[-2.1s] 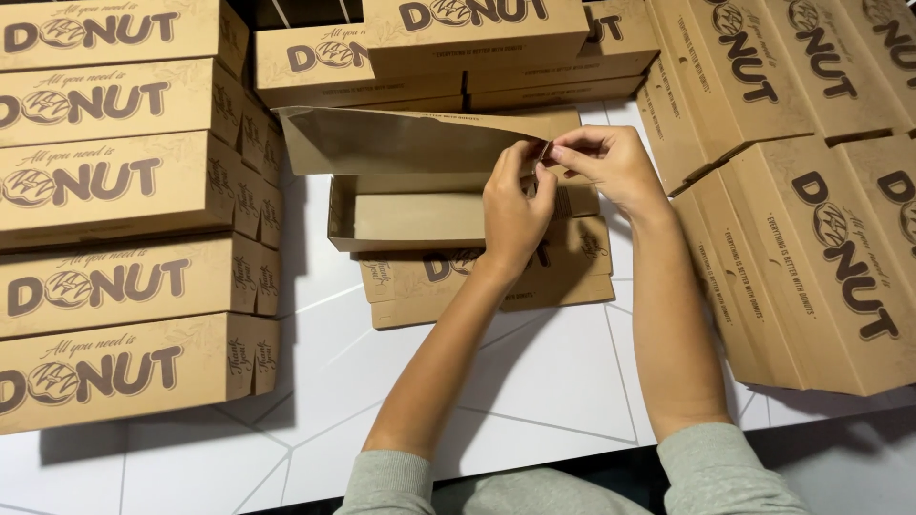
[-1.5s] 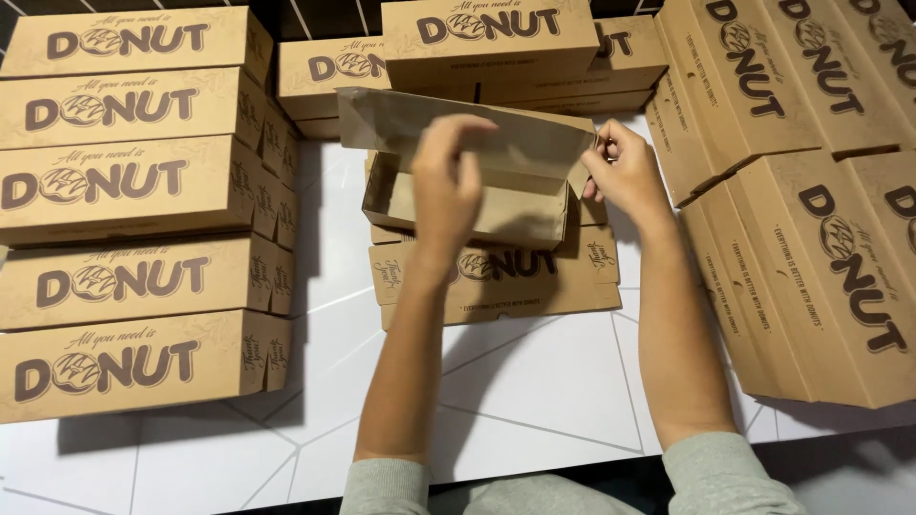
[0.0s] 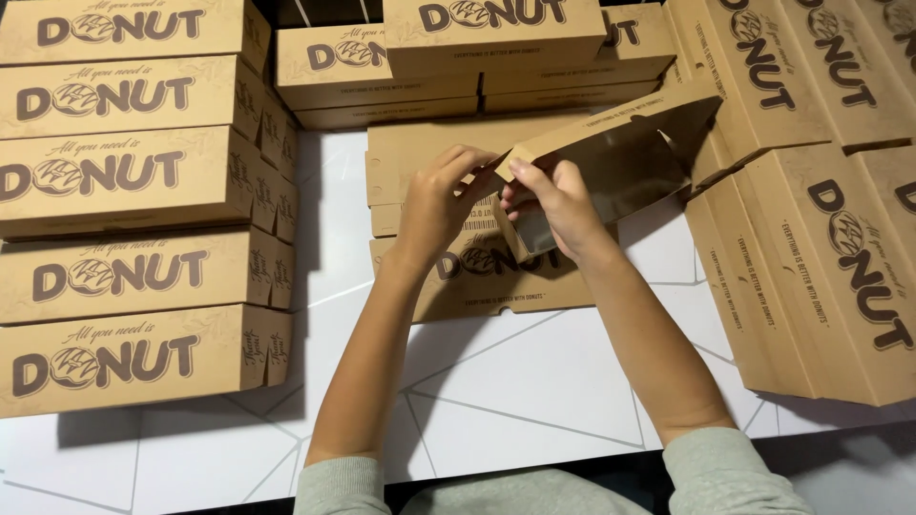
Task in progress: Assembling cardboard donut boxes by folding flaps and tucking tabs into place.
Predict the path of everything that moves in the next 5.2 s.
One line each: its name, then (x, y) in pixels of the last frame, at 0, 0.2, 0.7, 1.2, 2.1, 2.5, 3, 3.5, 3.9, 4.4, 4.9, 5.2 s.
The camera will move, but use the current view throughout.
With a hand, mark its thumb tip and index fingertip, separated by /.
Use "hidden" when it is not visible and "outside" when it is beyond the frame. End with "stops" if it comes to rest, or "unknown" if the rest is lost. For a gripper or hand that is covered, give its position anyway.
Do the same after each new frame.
brown cardboard donut box: (601, 175) (600, 171) (602, 168) (606, 168) (605, 166) (590, 166) (491, 181) (491, 172) (487, 173) (490, 169) (498, 180) (494, 177)
left hand: (491, 173)/(500, 162) (482, 170)/(489, 157) (484, 169)/(491, 157) (482, 161)/(485, 155) (496, 172)/(491, 165) (486, 171)/(471, 156) (374, 151)/(374, 127) (370, 151)/(372, 126) (367, 150)/(367, 127) (370, 154)/(371, 120) (422, 192)/(416, 142) (444, 171)/(422, 148)
right hand: (511, 161)/(511, 179) (520, 159)/(522, 168) (517, 173)/(522, 170) (510, 166)/(523, 154) (502, 171)/(509, 153) (502, 177)/(491, 152) (604, 179)/(622, 117) (616, 148)/(616, 104) (611, 154)/(591, 105) (615, 158)/(597, 109) (574, 191)/(569, 142) (541, 178)/(552, 150)

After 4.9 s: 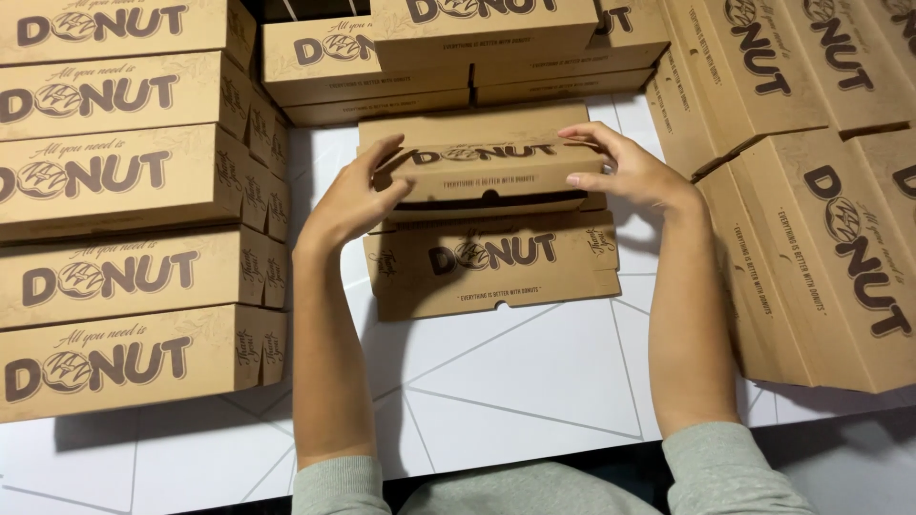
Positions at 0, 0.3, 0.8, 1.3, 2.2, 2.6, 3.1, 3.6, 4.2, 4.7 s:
brown cardboard donut box: (490, 175) (487, 172) (485, 173) (488, 175) (454, 181) (130, 242) (57, 278) (70, 267) stops
brown cardboard donut box blank: (490, 246) (490, 246) (490, 246) (490, 246) (490, 246) (490, 246) (490, 246) (490, 246) (479, 219) (489, 210)
left hand: (413, 188)/(407, 138) (436, 167)/(413, 144) (443, 180)/(424, 142) (452, 197)/(432, 157) (422, 195)/(381, 199) (40, 298)/(44, 300) outside (157, 307)/(52, 268) (475, 319)/(476, 276) (470, 296)/(474, 283)
right hand: (566, 185)/(561, 135) (534, 172)/(544, 143) (523, 181)/(528, 144) (524, 197)/(522, 158) (584, 197)/(580, 170) (576, 191)/(547, 188) (568, 200)/(547, 194) (532, 229)/(522, 221) (508, 311)/(501, 272) (513, 297)/(511, 280)

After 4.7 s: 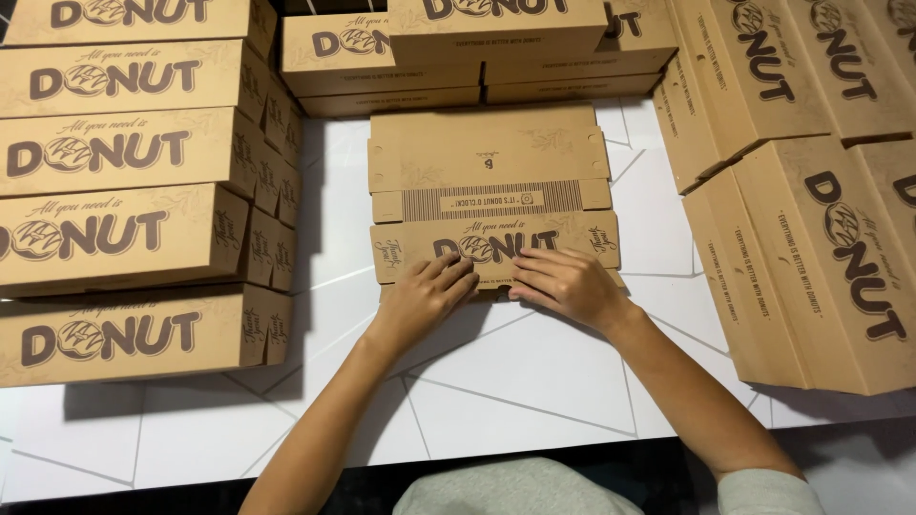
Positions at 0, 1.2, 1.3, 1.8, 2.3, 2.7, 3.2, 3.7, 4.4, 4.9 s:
brown cardboard donut box blank: (491, 202) (498, 148) (524, 116) (498, 222) (493, 201) (500, 207) (505, 211) (500, 193) (501, 182) (505, 184)
left hand: (471, 292)/(475, 279) (325, 134)/(311, 131) (317, 110)/(315, 103) (387, 158)/(376, 152) (375, 191)/(362, 167) (381, 293)/(364, 285) (413, 310)/(403, 294) (397, 254)/(396, 243) (399, 268)/(405, 247) (399, 277)/(402, 243)
right hand: (513, 294)/(512, 276) (764, 126)/(764, 127) (793, 106)/(796, 97) (594, 146)/(597, 136) (595, 177)/(604, 173) (629, 256)/(641, 280) (605, 286)/(612, 274) (599, 239)/(604, 235) stops

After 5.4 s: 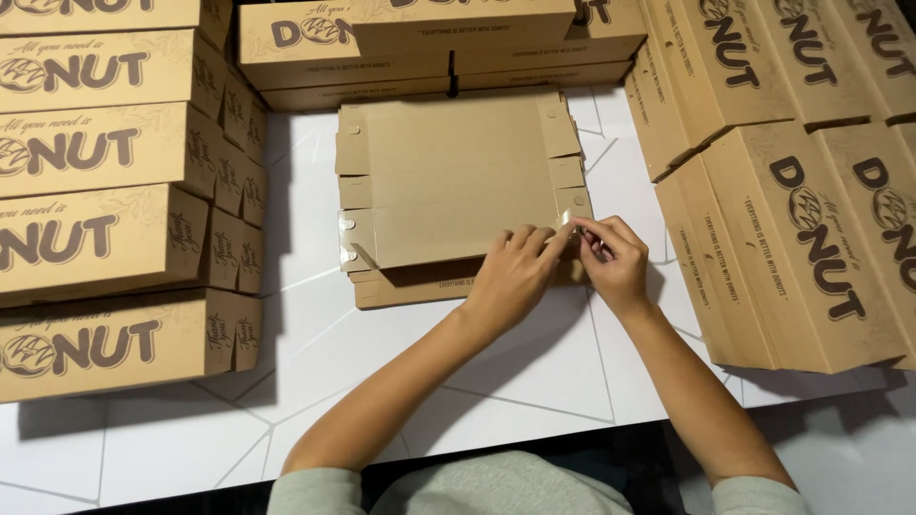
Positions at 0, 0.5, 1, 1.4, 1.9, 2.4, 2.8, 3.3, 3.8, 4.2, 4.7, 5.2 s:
left hand: (552, 263)/(568, 228) (564, 243)/(571, 219) (564, 243)/(573, 215) (562, 245)/(566, 216) (561, 244)/(568, 218) (558, 243)/(569, 221) (559, 245)/(566, 222) (524, 251)/(534, 221) (338, 245)/(337, 258) (364, 240)/(370, 249) (357, 241)/(368, 251) (372, 252)/(360, 241)
right hand: (582, 235)/(576, 220) (604, 216)/(597, 215) (601, 224)/(600, 228) (585, 217)/(578, 224) (586, 215)/(579, 226) (583, 216)/(580, 228) (575, 216)/(577, 226) (575, 222)/(580, 231) (429, 264)/(427, 251) (384, 270)/(374, 239) (386, 265)/(375, 237) (388, 274)/(378, 247)

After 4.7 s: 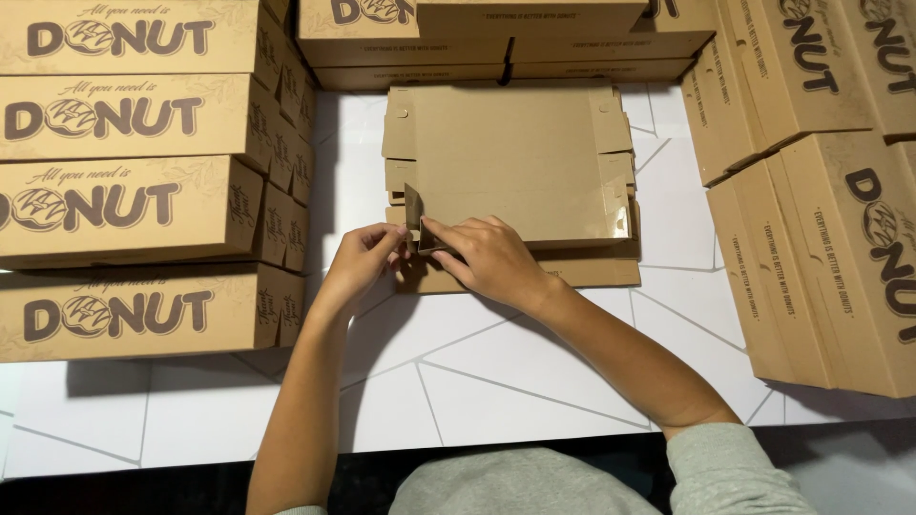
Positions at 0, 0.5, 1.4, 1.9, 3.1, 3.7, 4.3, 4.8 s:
brown cardboard donut box blank: (507, 167) (506, 170) (511, 169) (513, 167) (513, 168) (513, 171) (525, 162) (519, 146)
left hand: (407, 227)/(415, 238) (420, 239)/(409, 228) (423, 235)/(420, 231) (427, 229)/(421, 226) (428, 167)/(402, 153) (432, 162)/(384, 132) (441, 153)/(383, 138) (429, 150)/(427, 135)
right hand: (437, 253)/(427, 224) (440, 263)/(430, 235) (613, 231)/(615, 177) (619, 230)/(610, 181) (595, 166)/(607, 161) (589, 151)/(622, 156) (627, 125)/(619, 135) (619, 144)/(604, 132)

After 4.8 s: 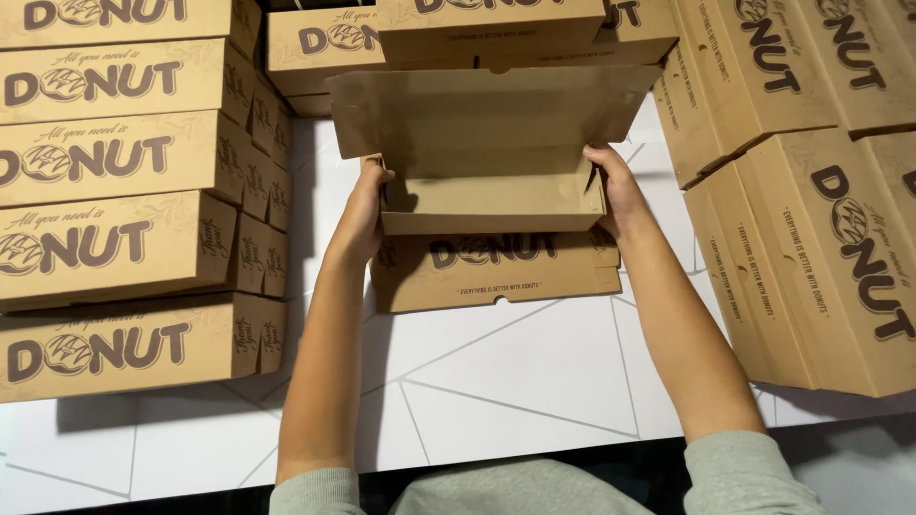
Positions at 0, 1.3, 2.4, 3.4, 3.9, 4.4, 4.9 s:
brown cardboard donut box blank: (490, 160) (477, 159) (440, 163) stops
left hand: (397, 171)/(397, 155) (381, 156)/(379, 179) (530, 188)/(538, 170) (541, 183)/(530, 185) (530, 188)/(525, 191) (532, 190)/(528, 193) (531, 188)/(529, 183)
right hand: (589, 153)/(575, 142) (569, 147)/(574, 161) (532, 171)/(539, 180) (548, 181)/(541, 188) stops

